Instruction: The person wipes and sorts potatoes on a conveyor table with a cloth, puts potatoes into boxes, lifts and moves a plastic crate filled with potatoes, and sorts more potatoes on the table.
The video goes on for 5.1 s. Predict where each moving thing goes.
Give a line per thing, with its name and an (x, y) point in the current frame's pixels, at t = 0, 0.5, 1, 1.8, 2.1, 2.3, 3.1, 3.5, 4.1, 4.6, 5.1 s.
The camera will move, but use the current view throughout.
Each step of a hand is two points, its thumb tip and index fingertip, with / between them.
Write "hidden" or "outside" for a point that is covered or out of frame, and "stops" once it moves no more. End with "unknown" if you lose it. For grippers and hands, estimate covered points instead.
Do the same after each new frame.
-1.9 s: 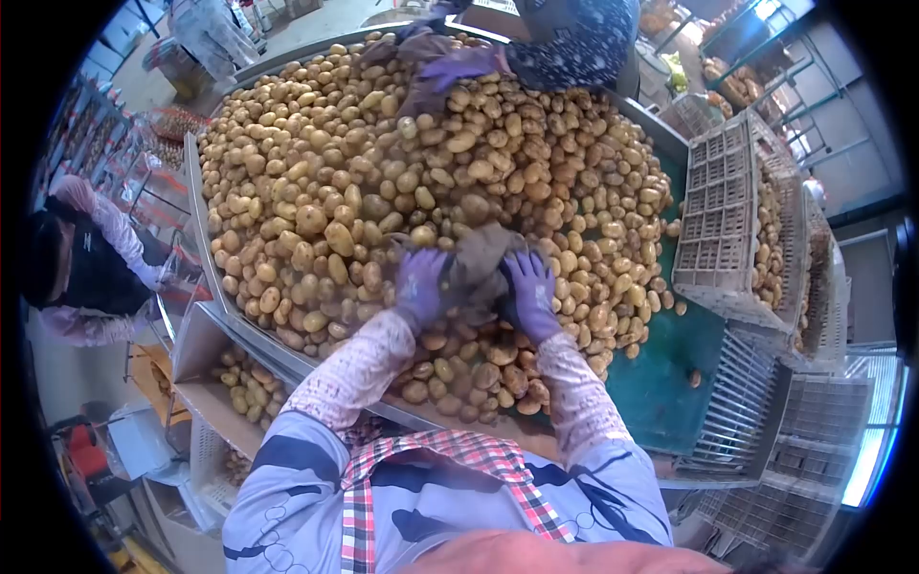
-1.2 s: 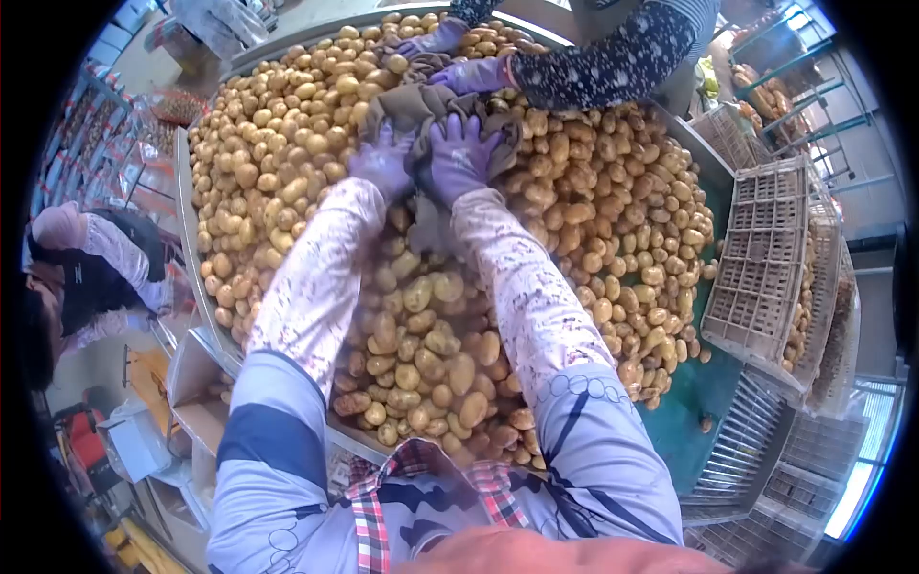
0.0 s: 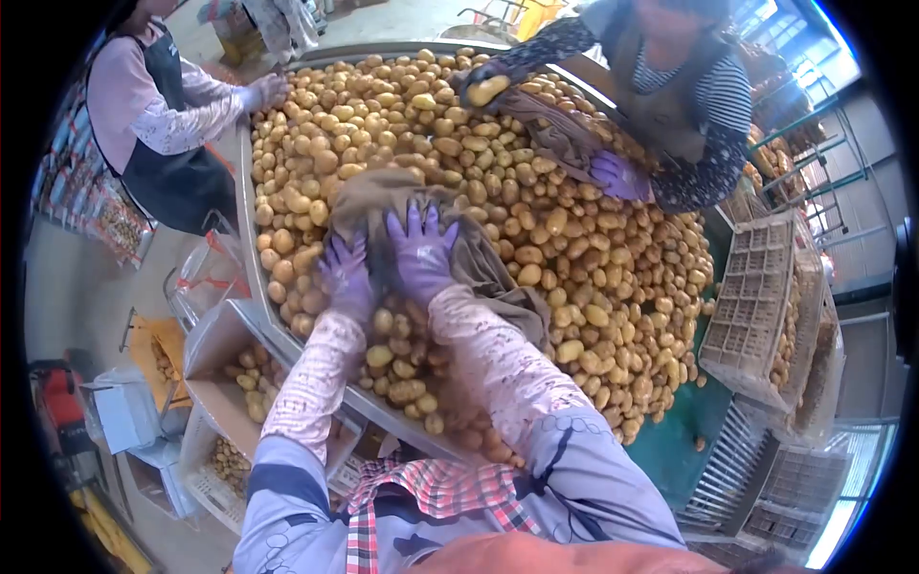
brown wiping cloth: (409, 230) (440, 142) (574, 281) (543, 268) (555, 319) (524, 313) (560, 322) (533, 294) (539, 324) (565, 334) (550, 358)
pair of large yellow potatoes: hidden hidden hidden hidden hidden (425, 267) (468, 248) (471, 317) (490, 392) (512, 375) (326, 440)
left hand: (369, 253)/(354, 225) (447, 169)/(435, 156) (561, 295)/(566, 265) (482, 267)/(486, 242) (454, 276)/(454, 263) (433, 244)/(436, 239) (479, 221)/(485, 228) (471, 304)/(483, 291) (504, 352)/(511, 340) (516, 376)/(511, 344) (302, 424)/(322, 409)
right hand: (401, 241)/(395, 210) (447, 176)/(447, 154) (581, 296)/(595, 266) (554, 299)/(564, 278) (569, 364)/(574, 342) (502, 339)/(517, 303) (578, 369)/(592, 345) (525, 336)/(527, 313) (508, 360)/(533, 332) (567, 370)/(552, 360) (569, 382)/(568, 363)

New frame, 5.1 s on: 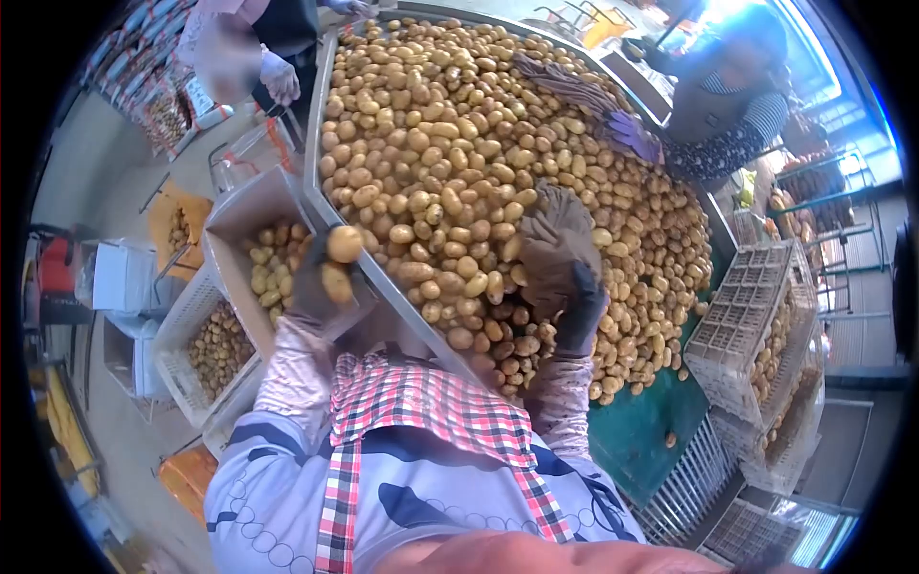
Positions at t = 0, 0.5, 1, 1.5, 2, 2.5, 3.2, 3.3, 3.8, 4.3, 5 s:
brown wiping cloth: (556, 251) (489, 193) (464, 110) (528, 215) (533, 215) (562, 208) (588, 260) (615, 239) (592, 265) (618, 310) (621, 289)
handful of three round potatoes: hidden hidden hidden hidden hidden hidden hidden hidden (566, 232) (549, 220) (523, 203)
left hand: (326, 238)/(348, 232) (401, 211)/(386, 180) (449, 124)/(433, 114) (468, 229)/(466, 202) (457, 191)/(464, 165) (475, 219)/(476, 191) (572, 241)/(581, 214) (593, 222)/(598, 196) (576, 254)/(580, 238) (616, 244)/(631, 232) (526, 218)/(539, 196)
right hand: (568, 279)/(570, 260) (440, 211)/(452, 181) (469, 124)/(475, 99) (526, 227)/(545, 208) (487, 205)/(488, 184) (506, 206)/(514, 190) (590, 280)/(617, 260) (619, 245)/(650, 239) (615, 253)/(618, 244) (621, 330)/(643, 323) (630, 298)/(648, 293)

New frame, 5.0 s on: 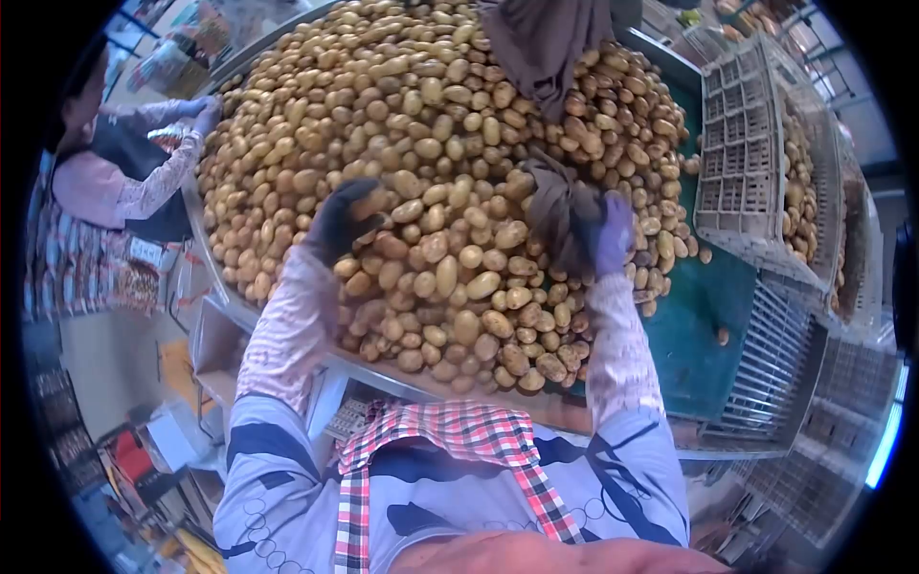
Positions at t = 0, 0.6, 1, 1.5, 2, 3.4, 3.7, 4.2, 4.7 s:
brown wiping cloth: (560, 208) (473, 233) (474, 219) (536, 242) (518, 230) (525, 178) (550, 196) (605, 184) (542, 207)
handful of three round potatoes: (368, 204) (372, 220) (338, 206) (440, 177) (341, 232) hidden hidden hidden hidden
left hand: (383, 215)/(380, 184) (374, 233)/(370, 210) (319, 176)/(354, 184) (459, 194)/(440, 167) (316, 210)/(359, 209) (447, 242)/(447, 216) (426, 142)/(410, 130) (457, 121)/(448, 97) (452, 226)/(451, 201)
right hand: (577, 212)/(598, 195) (427, 237)/(435, 199) (454, 224)/(464, 198) (511, 265)/(518, 242) (471, 218)/(482, 198) (535, 173)/(545, 153) (526, 196)/(536, 173) (607, 156)/(617, 146) (525, 206)/(521, 183)

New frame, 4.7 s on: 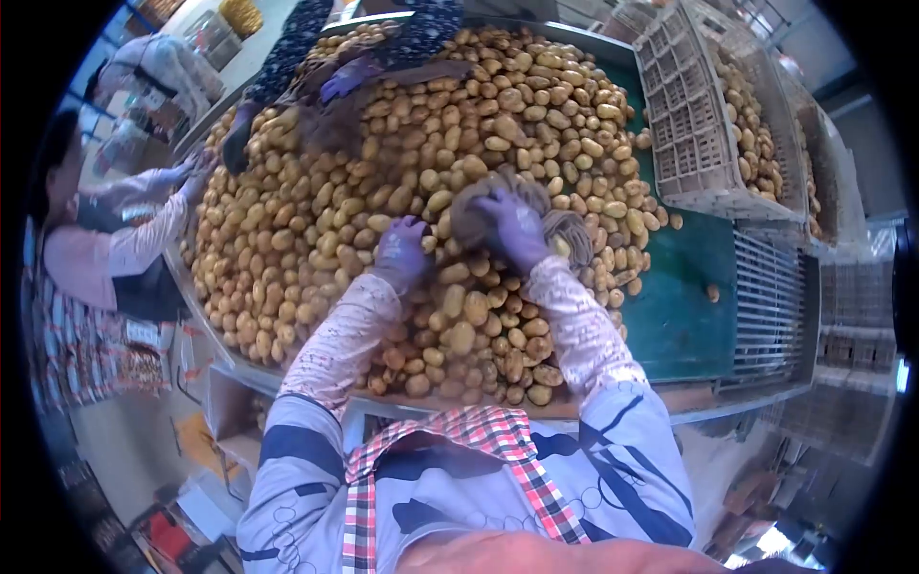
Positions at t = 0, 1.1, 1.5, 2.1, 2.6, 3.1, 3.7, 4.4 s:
brown wiping cloth: (505, 215) (488, 277) (468, 188) (483, 268) (427, 306) (361, 192) (505, 324) (446, 189)
left hand: (427, 252)/(421, 229) (421, 277)/(411, 240) (423, 232)/(420, 211) (346, 336)/(332, 319) (338, 314)/(310, 286) (320, 230)/(304, 211) (368, 345)/(361, 324) (399, 318)/(388, 298)
right hand: (489, 218)/(481, 197) (494, 315)/(493, 287) (478, 187)/(479, 165) (504, 283)/(510, 259) (379, 314)/(369, 294) (348, 206)/(345, 197) (512, 337)/(524, 313) (452, 205)/(458, 182)

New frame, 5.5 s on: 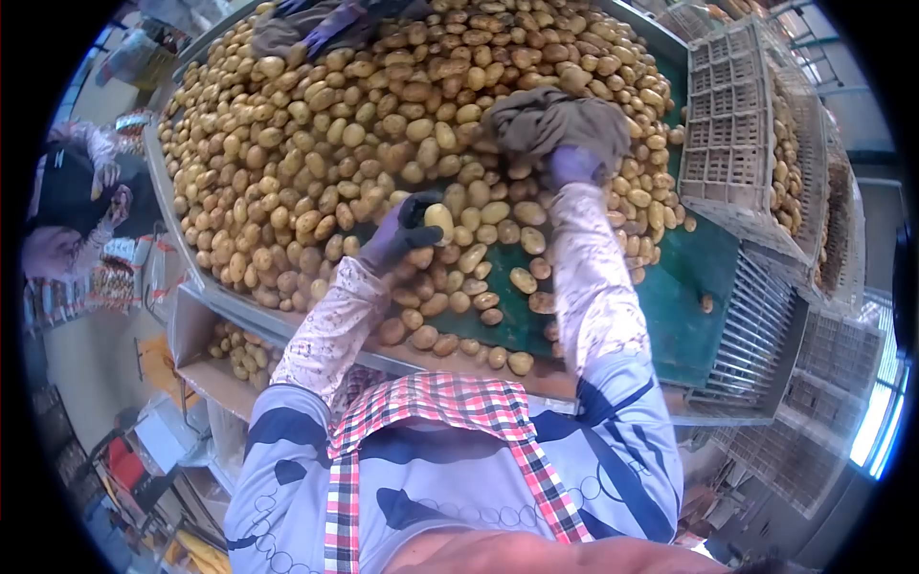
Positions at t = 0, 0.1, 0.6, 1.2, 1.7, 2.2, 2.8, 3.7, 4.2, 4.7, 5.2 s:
brown wiping cloth: (553, 126) (556, 122) (500, 230) (458, 123) (437, 144) (494, 267) (492, 223) (571, 275) (492, 290) (492, 290) (524, 246)
handful of yellow potatoes: (432, 230) (416, 241) (247, 357) hidden hidden hidden hidden hidden hidden hidden hidden
pair of small yellow potatoes: hidden hidden hidden hidden hidden hidden hidden hidden (624, 218) (525, 238) (262, 386)
left hand: (435, 236)/(438, 200) (413, 245)/(421, 209) (251, 354)/(241, 337) (328, 194)/(287, 161) (375, 208)/(344, 170) (423, 321)/(415, 277) (422, 271)/(420, 234) (627, 222)/(643, 205) (614, 230)/(626, 214) (505, 247)/(513, 223) (264, 384)/(275, 361)
right hand: (544, 154)/(556, 149) (546, 154)/(557, 147) (478, 299)/(483, 278) (410, 138)/(411, 122) (385, 162)/(389, 150) (474, 261)/(475, 250) (572, 244)/(571, 226) (643, 286)/(662, 276) (661, 229)/(672, 223) (574, 238)/(591, 217) (498, 312)/(516, 276)

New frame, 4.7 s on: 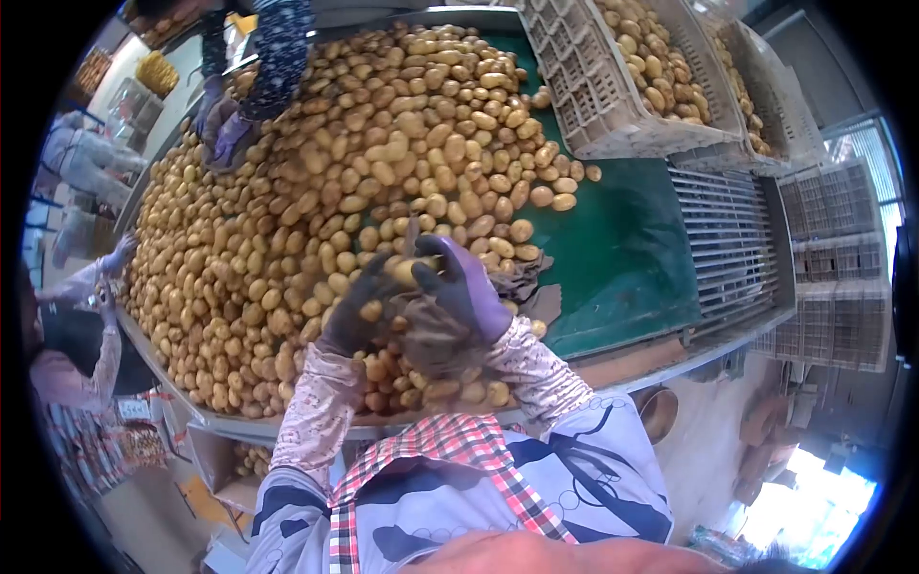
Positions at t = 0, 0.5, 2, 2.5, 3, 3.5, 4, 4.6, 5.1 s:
brown wiping cloth: (448, 327) (457, 275) (236, 405) (152, 369) (218, 363) (222, 442) hidden hidden hidden
pair of small yellow potatoes: (393, 284) (260, 482) hidden hidden hidden hidden hidden hidden hidden
left hand: (386, 298)/(389, 272) (258, 479)/(262, 459) (266, 443)/(230, 430) (128, 370)/(123, 349) (253, 386)/(222, 374) (356, 381)/(340, 357) (597, 318)/(613, 293) (682, 410)/(693, 402) (703, 385)/(699, 374)
right hand: (426, 264)/(436, 236) (442, 349)/(437, 312) (242, 417)/(237, 407) (152, 431)/(152, 408) (436, 349)/(454, 321) (490, 366)/(490, 336) (635, 450)/(635, 450) (491, 527)/(483, 526) (705, 466)/(700, 468)

